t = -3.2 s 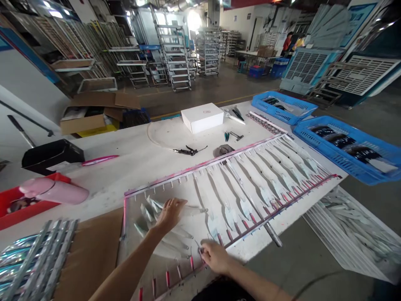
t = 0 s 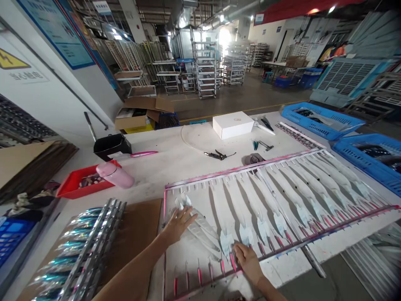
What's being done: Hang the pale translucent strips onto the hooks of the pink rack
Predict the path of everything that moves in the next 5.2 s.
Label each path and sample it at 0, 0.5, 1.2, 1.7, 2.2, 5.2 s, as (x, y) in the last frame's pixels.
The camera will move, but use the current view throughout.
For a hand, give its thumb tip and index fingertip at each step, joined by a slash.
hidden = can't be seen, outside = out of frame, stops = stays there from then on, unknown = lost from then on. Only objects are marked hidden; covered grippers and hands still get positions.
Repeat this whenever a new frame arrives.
pale translucent strip: (200, 221) (200, 221) (200, 221) (192, 223) (190, 205) (200, 223)
pale translucent strip: (195, 231) (192, 221) (137, 246) stops
pale translucent strip: (190, 239) (190, 230) (120, 246) stops
left hand: (177, 232)/(196, 215) (184, 231)/(197, 211) (182, 218)/(188, 209) (193, 228)/(198, 223) (192, 207)/(196, 204) (207, 224)/(203, 226)
right hand: (235, 245)/(233, 254) (236, 241)/(235, 250) (221, 260)/(219, 266) (209, 267)/(209, 268) (212, 268)/(209, 270) (217, 257)/(217, 268)

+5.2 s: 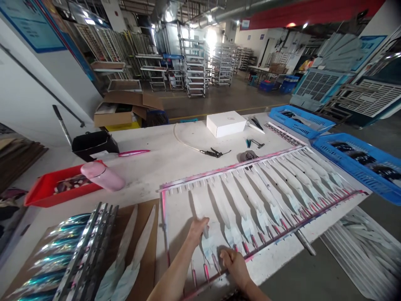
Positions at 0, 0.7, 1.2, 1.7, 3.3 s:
pale translucent strip: (139, 253) (139, 253) (139, 251) (117, 275) (179, 230)
left hand: (210, 220)/(207, 222) (212, 220)/(208, 223) (157, 234)/(153, 223) (151, 256)/(145, 245) (191, 227)/(187, 232)
right hand: (223, 251)/(223, 262) (222, 249)/(222, 261) (220, 256)/(222, 268) (193, 281)/(190, 284) (197, 273)/(205, 281)

